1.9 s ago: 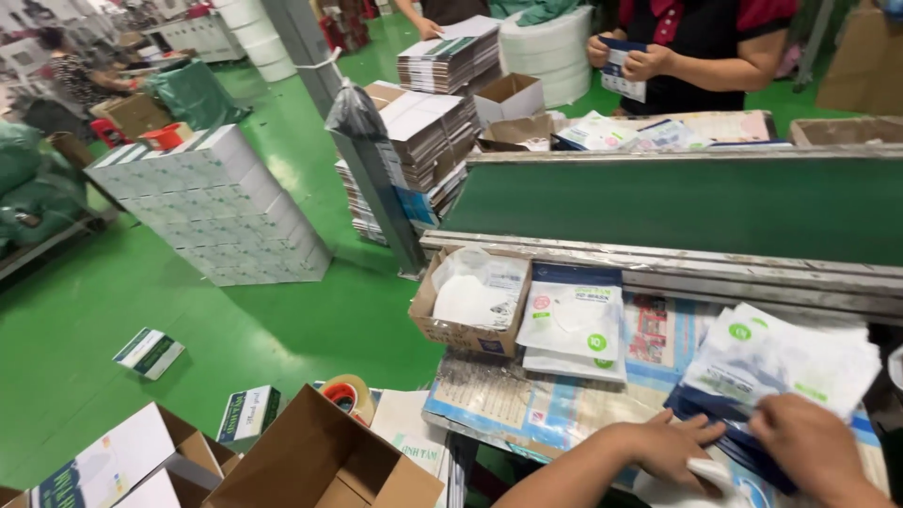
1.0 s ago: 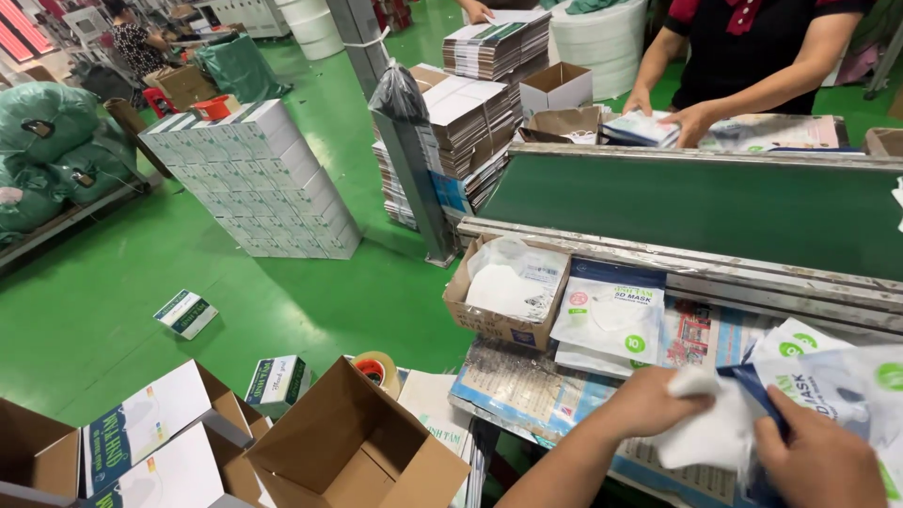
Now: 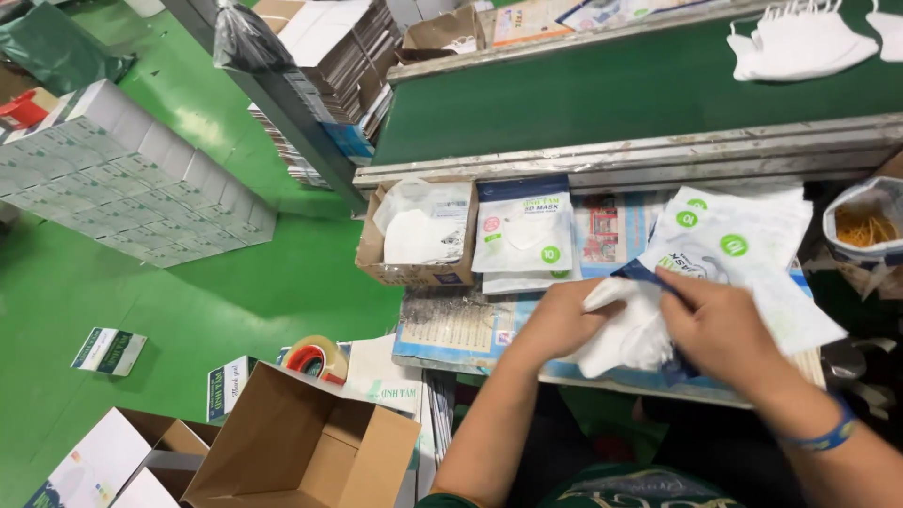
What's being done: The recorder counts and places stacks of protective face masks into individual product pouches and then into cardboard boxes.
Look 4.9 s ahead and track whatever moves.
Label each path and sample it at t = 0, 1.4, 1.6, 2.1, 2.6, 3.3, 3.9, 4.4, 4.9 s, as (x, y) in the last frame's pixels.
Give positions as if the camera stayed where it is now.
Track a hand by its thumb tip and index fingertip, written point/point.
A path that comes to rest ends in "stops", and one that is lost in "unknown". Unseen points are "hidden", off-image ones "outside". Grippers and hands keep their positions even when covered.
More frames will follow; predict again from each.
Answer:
white and navy mask pouch: (741, 296) hidden (708, 379) (673, 395) (536, 219) hidden hidden hidden hidden
bundle of filled mask pouches: (525, 236) (525, 236) (525, 236) (525, 236) (525, 236) (525, 274) (468, 361) (175, 488) (310, 420)

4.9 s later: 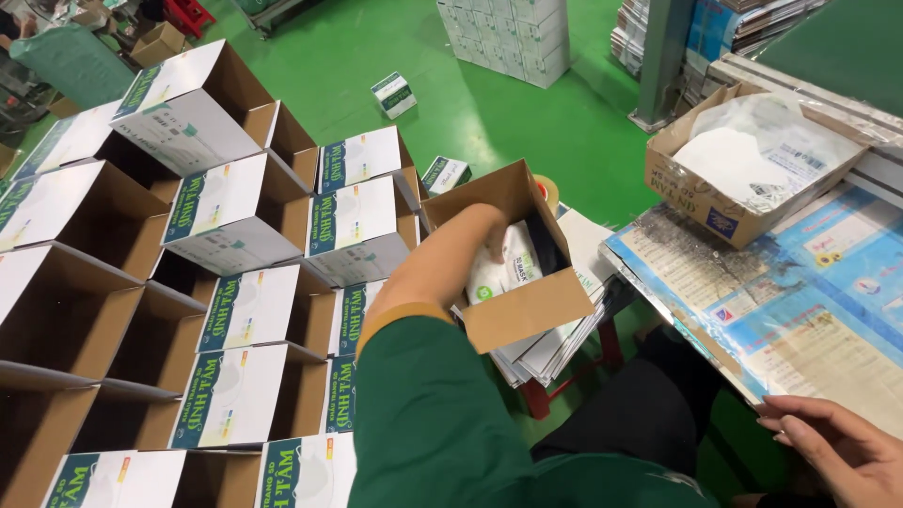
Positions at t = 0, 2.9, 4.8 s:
bundle of filled mask pouches: (508, 264) (534, 277) (534, 277)
left hand: (508, 245)/(499, 237) (822, 403)/(827, 403) outside

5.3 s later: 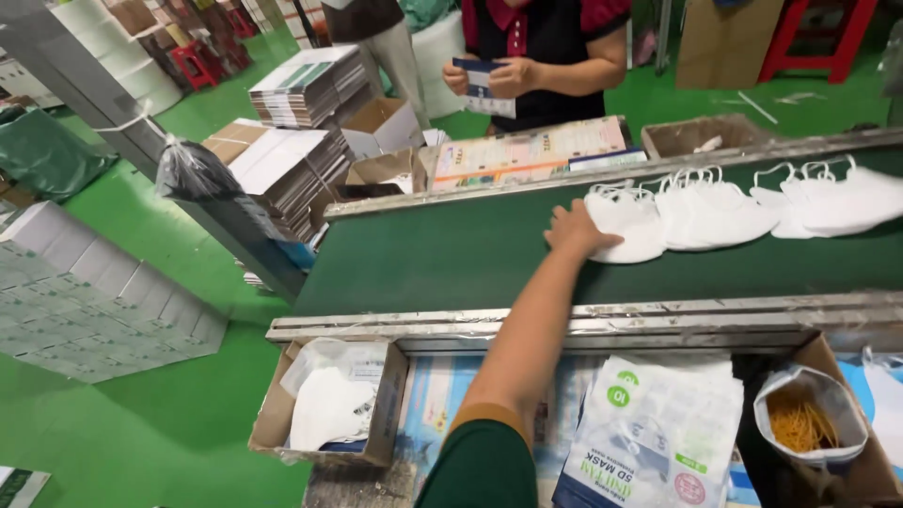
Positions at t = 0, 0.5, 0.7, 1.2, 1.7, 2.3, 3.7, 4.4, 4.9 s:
stack of white face masks: (625, 229) (561, 398) (564, 469) (487, 476) (503, 475) outside outside (554, 482) hidden
white and navy mask pouch: (652, 440) (652, 440) (652, 440) (652, 440) (652, 440) (652, 440) (626, 443) (620, 507) outside
left hand: (619, 241)/(576, 210) (542, 415)/(505, 316) (530, 505)/(487, 392) (486, 476)/(472, 437) (482, 481)/(470, 440) (495, 489)/(481, 478) outside (548, 469)/(547, 457) unknown

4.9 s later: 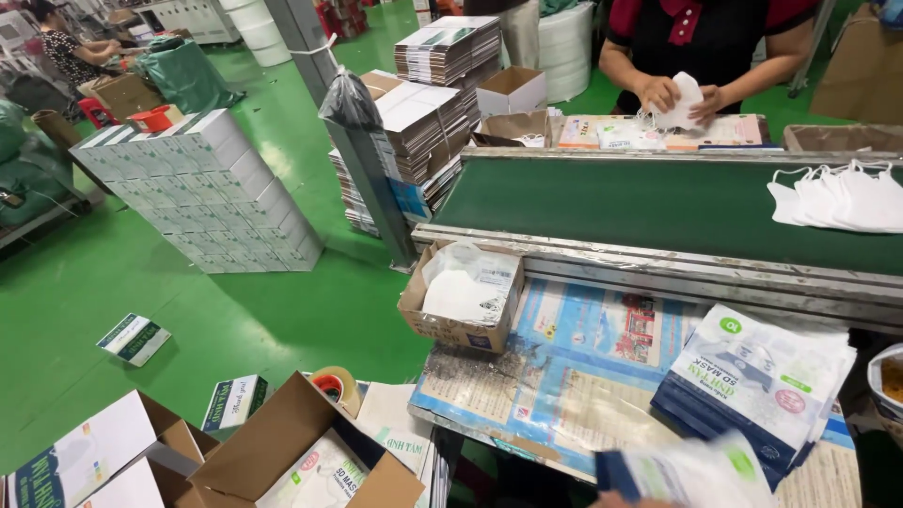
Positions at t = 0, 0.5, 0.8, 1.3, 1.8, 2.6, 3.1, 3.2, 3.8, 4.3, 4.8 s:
white and navy mask pouch: (740, 472) outside (693, 504) (667, 429) (567, 345) (577, 338) stops
stack of white face masks: (840, 198) (840, 198) (840, 198) (840, 198) (840, 198) (855, 200) (751, 357) (696, 404) (680, 419) (675, 457) (664, 466)

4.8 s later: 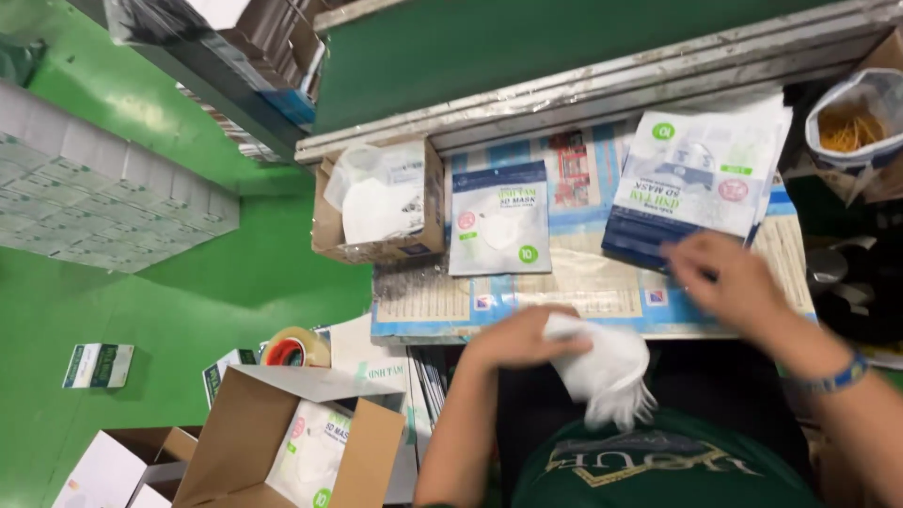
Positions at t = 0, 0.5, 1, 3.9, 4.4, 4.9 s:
stack of white face masks: (604, 367) (656, 340) (651, 287) hidden hidden hidden
white and navy mask pouch: (694, 186) (702, 188) (718, 184) hidden hidden (522, 201)
left hand: (587, 348)/(581, 325) (673, 327)/(668, 278) (636, 286)/(642, 268) unknown
right hand: (674, 279)/(665, 262) (692, 224)/(702, 225) (682, 213)/(666, 207) unknown

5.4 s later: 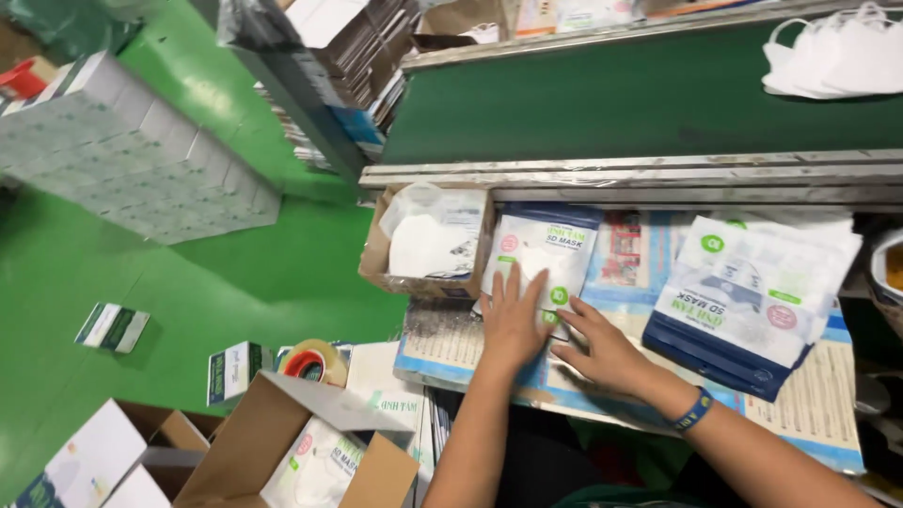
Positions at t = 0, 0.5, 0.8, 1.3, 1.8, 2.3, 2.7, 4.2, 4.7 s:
stack of white face masks: (835, 56) (835, 56) (747, 90) (674, 113) (620, 362) (637, 425) (617, 429) (629, 375) (679, 385)
white and navy mask pouch: (741, 303) (741, 303) (741, 303) (741, 303) (741, 303) (741, 303) (728, 306) (733, 348) (694, 376)
left hand: (550, 328)/(546, 276) (581, 285)/(575, 257) (625, 190)/(613, 211) (682, 129)/(629, 98) (589, 391)/(581, 329) (593, 425)/(588, 387) (617, 430)/(611, 400) (637, 353)/(640, 348) (647, 370)/(658, 358)
right hand: (558, 354)/(562, 310) (822, 134)/(861, 105) (756, 124)/(794, 113) (693, 135)/(702, 126) (632, 374)/(621, 339) (636, 436)/(633, 397) (725, 375)/(723, 358) (644, 388)/(646, 342) (626, 426)/(622, 378)

